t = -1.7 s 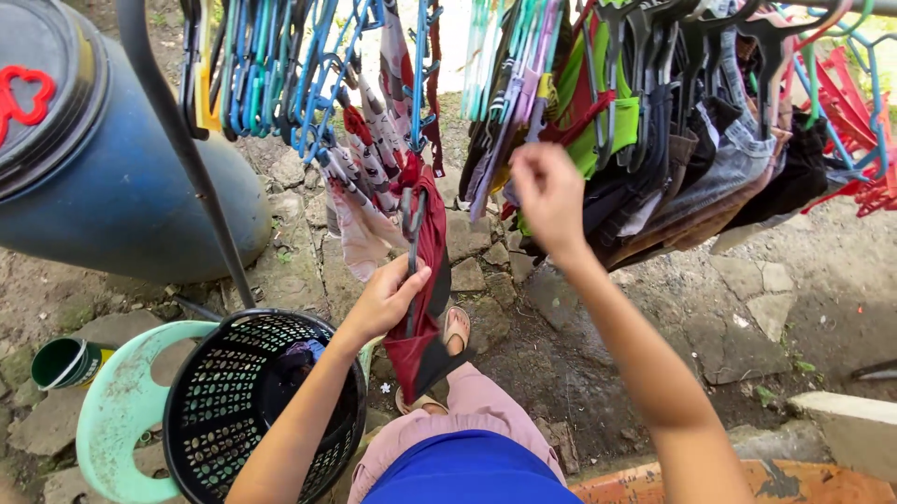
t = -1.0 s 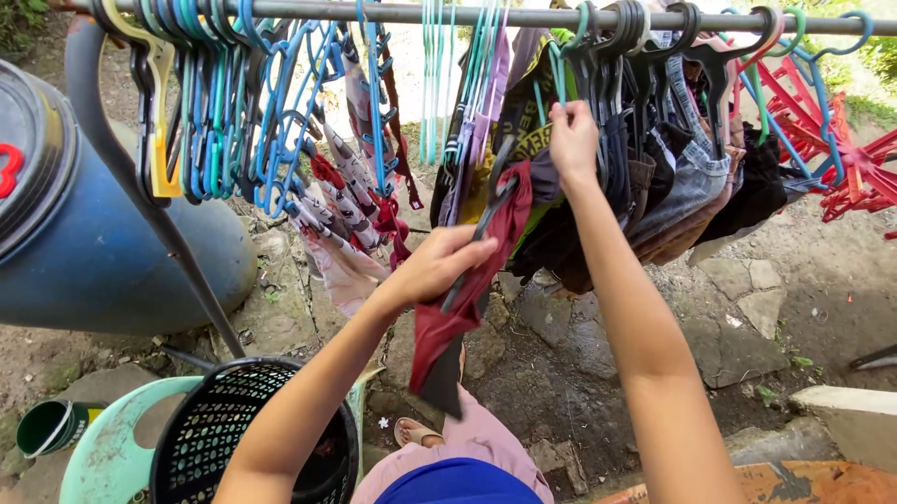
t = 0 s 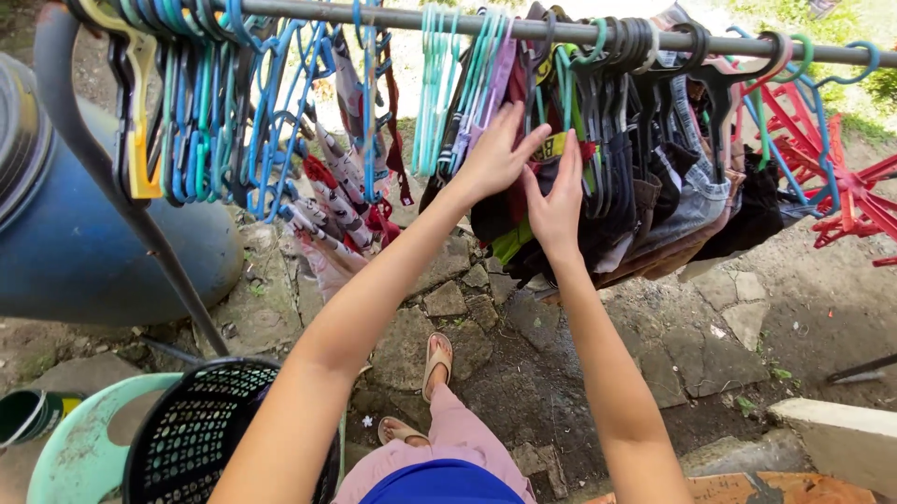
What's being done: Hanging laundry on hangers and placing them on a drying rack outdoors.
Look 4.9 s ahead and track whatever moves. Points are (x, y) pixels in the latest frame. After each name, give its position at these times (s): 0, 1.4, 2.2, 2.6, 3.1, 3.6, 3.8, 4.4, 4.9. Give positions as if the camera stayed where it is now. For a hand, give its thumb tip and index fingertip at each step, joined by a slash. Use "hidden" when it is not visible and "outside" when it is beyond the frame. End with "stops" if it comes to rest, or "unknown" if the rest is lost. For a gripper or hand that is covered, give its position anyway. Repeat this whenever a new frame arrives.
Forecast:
red and gray underwear on a dark hanger: (516, 119) (510, 167) stops
light blue sock: hidden hidden (281, 422) (281, 422) (290, 416) (281, 451) (221, 477) (170, 498) outside
left hand: (543, 129)/(507, 95) (356, 272)/(367, 263) outside (311, 445)/(291, 442) (332, 423)/(290, 409) (303, 449)/(282, 443) (246, 462)/(241, 454) (170, 498)/(179, 486) outside/(121, 495)
right hand: (525, 167)/(573, 130) (414, 254)/(426, 216) (248, 458)/(213, 439) (296, 453)/(273, 443) (290, 421)/(274, 420) (271, 429)/(260, 420) (237, 434)/(233, 431) (181, 445)/(187, 452) outside/(101, 501)

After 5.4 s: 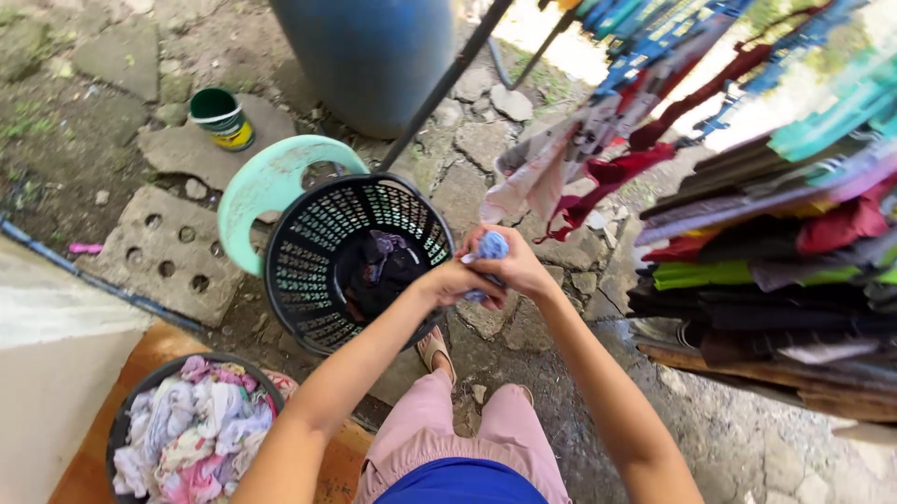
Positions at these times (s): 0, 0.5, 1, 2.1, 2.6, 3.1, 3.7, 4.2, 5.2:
light blue sock: (488, 258) (654, 339) (675, 350) (554, 269) (584, 230) (586, 202) (601, 180) (641, 129) (705, 141)
blue clip hanger with patterned cloths: (659, 56) (659, 56) (659, 56) (659, 56) (659, 56) (659, 56) (691, 30) (654, 44) (626, 41)
blue clip hanger with red bra: (753, 83) (753, 83) (753, 83) (753, 83) (753, 83) (753, 83) (753, 83) (753, 83) (875, 86)
left hand: (500, 296)/(502, 284) (653, 378)/(646, 350) (706, 404)/(688, 351) (408, 245)/(403, 260) (453, 237)/(456, 235) (549, 204)/(548, 198) (708, 71)/(711, 62) (698, 44)/(706, 17) (691, 68)/(697, 41)
right hand: (469, 267)/(474, 251) (672, 310)/(659, 341) (740, 346)/(717, 347) (748, 327)/(764, 299) (704, 198)/(695, 206) (637, 131)/(630, 126) (712, 140)/(709, 138) (701, 90)/(687, 90) (815, 73)/(799, 73)

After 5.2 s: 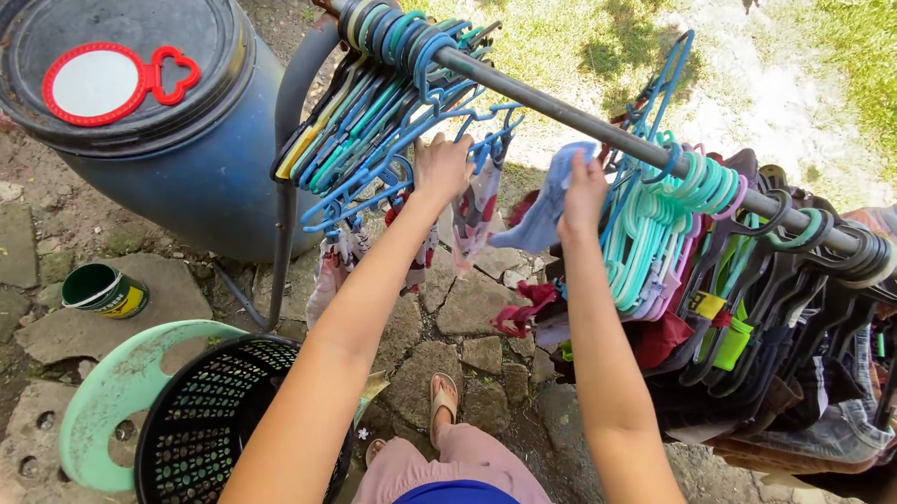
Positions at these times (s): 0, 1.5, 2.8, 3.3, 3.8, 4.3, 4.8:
light blue sock: (549, 200) (480, 218) (473, 214) (465, 172) stops
blue clip hanger with patterned cloths: (406, 157) (425, 152) (395, 169) stops
blue clip hanger with red bra: (638, 154) (613, 200) stops
left hand: (474, 169)/(469, 144) (510, 161)/(497, 152) (462, 188)/(459, 142) (152, 377)/(151, 360) outside/(158, 503) (265, 447)/(252, 450) (227, 443)/(220, 439)
right hand: (584, 151)/(573, 151) (500, 176)/(501, 163) (487, 211)/(491, 196) (391, 302)/(390, 298) (256, 415)/(263, 413) (291, 425)/(298, 422) (340, 430)/(336, 421)

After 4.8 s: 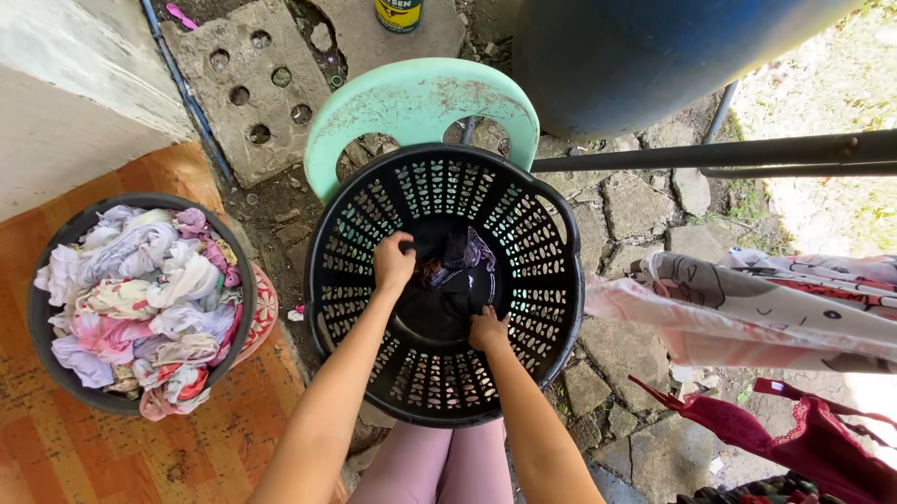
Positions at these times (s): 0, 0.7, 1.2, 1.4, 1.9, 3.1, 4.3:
black sock: (435, 287) (478, 305) (604, 392) (653, 444) outside outside outside
left hand: (410, 249)/(408, 240) (437, 258)/(474, 277) (650, 395)/(654, 379) (674, 452)/(633, 421) outside outside outside
right hand: (472, 332)/(472, 318) (507, 334)/(521, 304) (693, 420)/(618, 351) (741, 471)/(721, 447) outside outside outside

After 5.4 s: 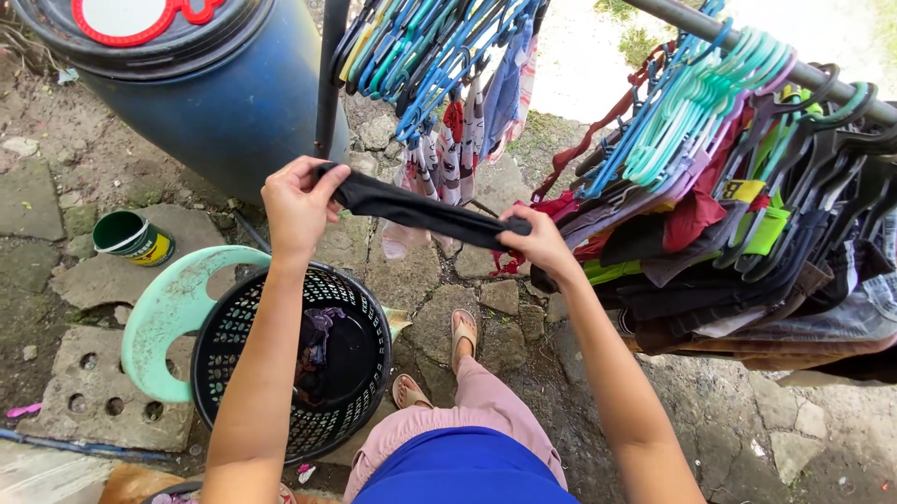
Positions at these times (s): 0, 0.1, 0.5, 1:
black sock: (421, 211) (430, 209) (506, 216) (518, 189)
left hand: (348, 173)/(346, 169) (340, 166)/(333, 184) (424, 194)/(419, 198) (515, 104)/(513, 99)
right hand: (498, 240)/(501, 229) (511, 225)/(513, 216) (522, 172)/(523, 190) (529, 177)/(536, 173)

